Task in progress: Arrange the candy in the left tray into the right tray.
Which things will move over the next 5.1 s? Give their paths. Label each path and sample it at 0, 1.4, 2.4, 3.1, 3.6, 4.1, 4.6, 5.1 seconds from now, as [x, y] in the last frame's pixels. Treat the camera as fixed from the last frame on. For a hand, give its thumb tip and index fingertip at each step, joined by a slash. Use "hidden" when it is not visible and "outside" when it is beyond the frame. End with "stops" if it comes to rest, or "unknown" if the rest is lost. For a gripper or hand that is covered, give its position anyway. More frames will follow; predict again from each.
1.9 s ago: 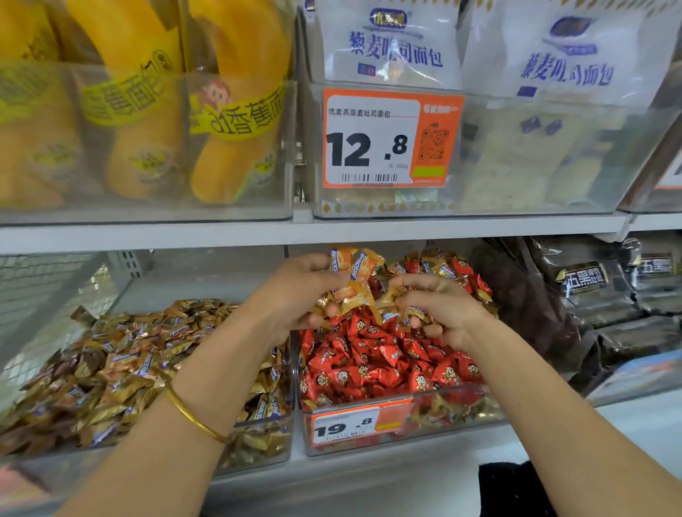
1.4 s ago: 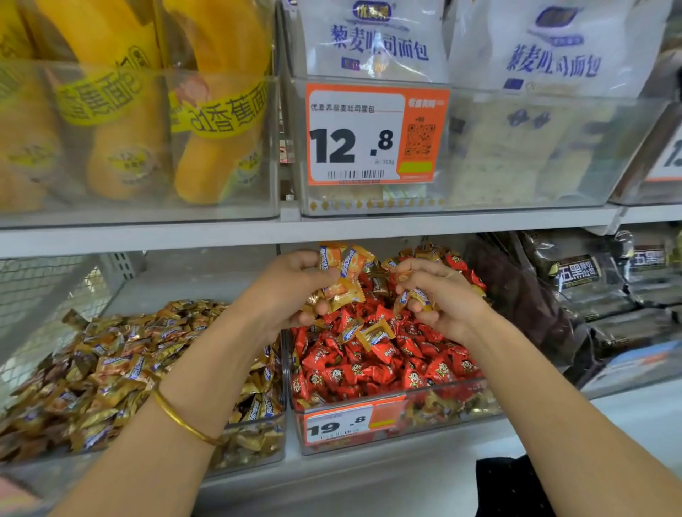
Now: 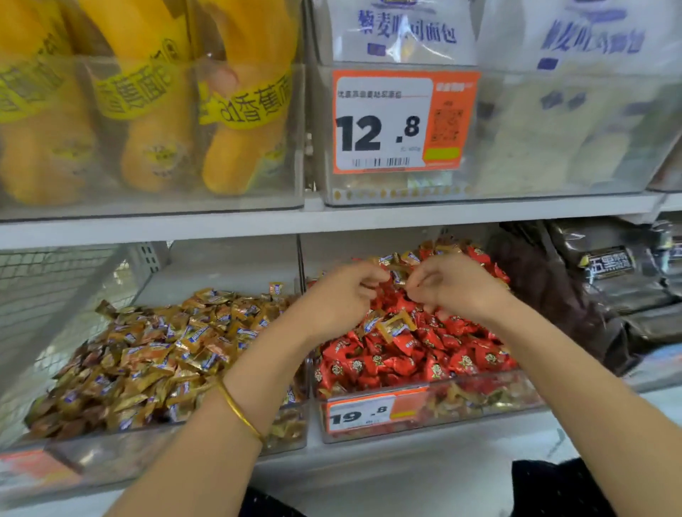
handful of gold-wrapped candies: hidden hidden hidden [464, 320] [462, 316] [458, 315] [461, 348] [466, 337]
handful of gold-wrapped candies: hidden hidden hidden [482, 344] [502, 312] [515, 311] [522, 339] [511, 349]
left hand: [361, 296]/[388, 276] [473, 336]/[479, 325] [461, 363]/[466, 354] [473, 331]/[488, 314] [470, 315]/[483, 295] [464, 308]/[491, 308] [477, 370]/[484, 362] [476, 369]/[476, 366]
right hand: [408, 295]/[407, 294] [484, 349]/[474, 331] [474, 350]/[502, 349] [490, 342]/[485, 336] [498, 306]/[501, 302] [495, 272]/[502, 295] [501, 366]/[499, 360] [500, 379]/[489, 361]

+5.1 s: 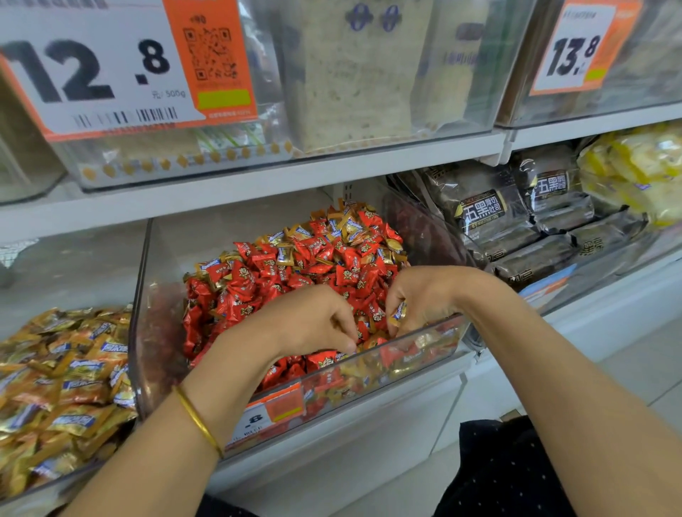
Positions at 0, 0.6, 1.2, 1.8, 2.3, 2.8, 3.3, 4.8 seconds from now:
handful of gold-wrapped candies: [350, 312] [352, 296] [360, 316] [352, 319] [332, 277] [328, 263] [313, 260] [304, 274]
handful of gold-wrapped candies: [399, 313] [404, 298] [406, 296] [418, 280] [379, 283] [371, 307] [376, 297] [387, 298]
left hand: [362, 344]/[364, 340] [358, 287]/[349, 289] [383, 318]/[381, 314] [358, 326]/[363, 314] [339, 273]/[330, 274] [336, 257]/[328, 262] [322, 253]/[316, 260] [314, 265]/[310, 272]
right hand: [389, 348]/[382, 330] [385, 322]/[392, 290] [394, 321]/[392, 300] [404, 288]/[390, 284] [371, 303]/[354, 303] [367, 328]/[340, 307] [362, 316]/[350, 299] [381, 313]/[380, 309]

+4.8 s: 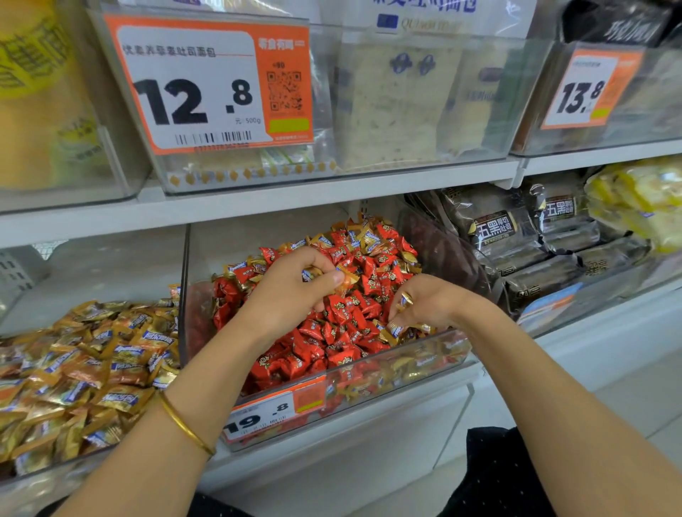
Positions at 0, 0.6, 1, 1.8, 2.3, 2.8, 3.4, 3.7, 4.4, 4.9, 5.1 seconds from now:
handful of gold-wrapped candies: [330, 277] [329, 280] [331, 279] [171, 302] hidden hidden hidden hidden hidden hidden hidden
handful of gold-wrapped candies: [402, 306] [388, 315] [390, 317] [264, 287] hidden hidden hidden hidden hidden hidden hidden
left hand: [340, 270]/[336, 276] [337, 272]/[333, 280] [340, 273]/[336, 278] [186, 290]/[178, 301] [19, 274]/[59, 260] [314, 289]/[340, 275] [347, 341]/[357, 317] [389, 343]/[387, 334] [367, 336]/[352, 336] [367, 334]/[384, 313] [355, 332]/[386, 320]
right hand: [396, 319]/[394, 316] [382, 334]/[384, 315] [382, 338]/[379, 321] [238, 282]/[230, 270] [71, 311]/[94, 267] [402, 265]/[378, 265] [384, 336]/[405, 327] [396, 304]/[400, 300] [385, 337]/[389, 336] [387, 345]/[385, 346] [392, 351]/[387, 348]

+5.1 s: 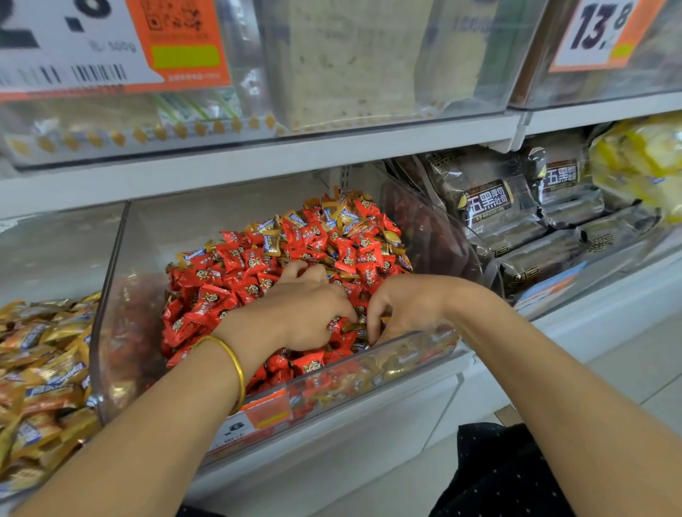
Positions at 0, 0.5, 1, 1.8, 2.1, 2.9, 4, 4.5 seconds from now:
handful of gold-wrapped candies: hidden hidden hidden [369, 268] [364, 273] [391, 278] [342, 332] [371, 310]
left hand: [330, 325]/[366, 310] [334, 322]/[358, 313] [336, 296]/[356, 284] [349, 277]/[355, 249] [347, 283]/[352, 245] [338, 377]/[367, 376] [296, 350]/[310, 343] [325, 369]/[349, 362]
right hand: [370, 347]/[365, 343] [375, 332]/[370, 324] [347, 354]/[345, 340] [359, 255]/[369, 252] [354, 264]/[355, 261] [377, 270]/[365, 264] [327, 386]/[315, 365] [359, 297]/[351, 293]

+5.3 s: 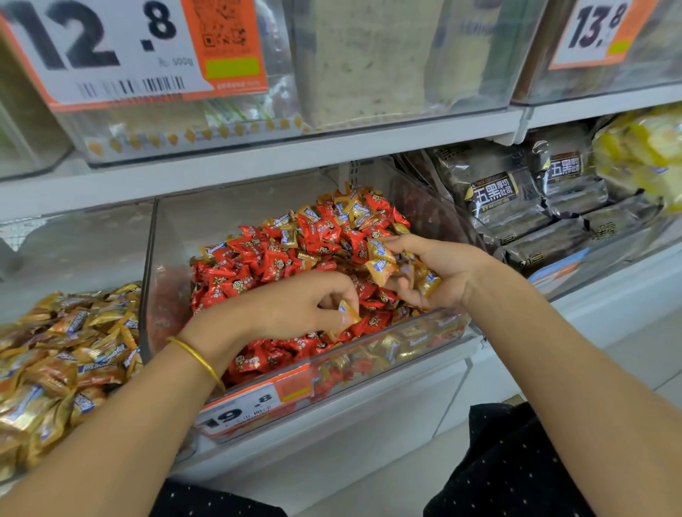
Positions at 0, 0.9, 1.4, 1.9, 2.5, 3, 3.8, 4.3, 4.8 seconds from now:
handful of gold-wrapped candies: [399, 269] [400, 259] [408, 256] [422, 251] [429, 250] [430, 251] [430, 240] [401, 247] [360, 255]
handful of gold-wrapped candies: [345, 313] [346, 336] [354, 320] [374, 313] [385, 318] [401, 310] [376, 268] [338, 268] [299, 255]
left hand: [353, 317]/[362, 316] [351, 357]/[363, 343] [364, 337]/[369, 326] [380, 319]/[395, 312] [411, 341]/[424, 297] [421, 337]/[431, 296] [391, 273]/[390, 264] [349, 259]/[346, 252] [309, 251]/[306, 239]
right hand: [375, 249]/[374, 250] [377, 242]/[373, 243] [386, 238]/[380, 235] [401, 233]/[397, 226] [406, 230]/[401, 224] [408, 229]/[400, 224] [409, 219]/[402, 212] [380, 225]/[373, 219] [337, 234]/[327, 229]

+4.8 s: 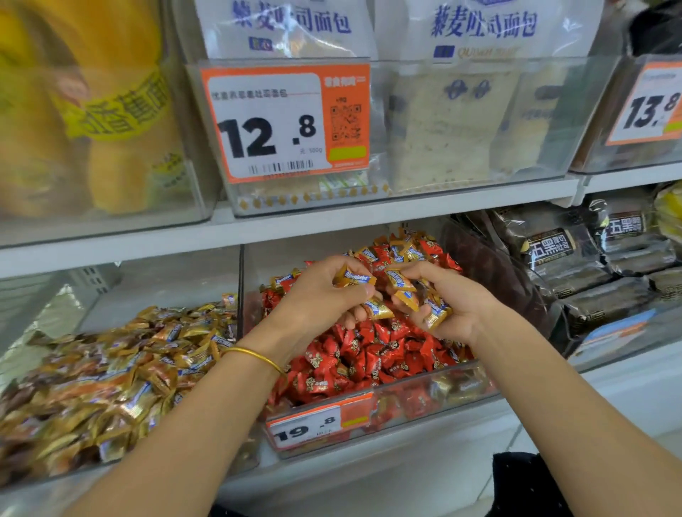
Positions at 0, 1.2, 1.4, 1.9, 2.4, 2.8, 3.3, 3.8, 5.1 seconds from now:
handful of gold-wrapped candies: hidden hidden hidden hidden [373, 290] [361, 277] [344, 262] [368, 282] [333, 297]
handful of gold-wrapped candies: hidden hidden hidden hidden [411, 276] [416, 273] [419, 265] [427, 268] [406, 273]
left hand: [371, 289]/[370, 279] [382, 267]/[380, 248] [382, 291]/[388, 263] [373, 283]/[377, 269] [376, 297]/[376, 281] [358, 264]/[364, 247] [351, 270]/[349, 251] [383, 304]/[391, 284] [340, 314]/[348, 284]
right hand: [396, 276]/[387, 270] [421, 243]/[409, 238] [383, 257]/[379, 245] [400, 301]/[377, 266] [407, 281]/[392, 262] [416, 277]/[403, 259] [414, 274]/[407, 252] [413, 240]/[404, 258] [382, 284]/[387, 279]

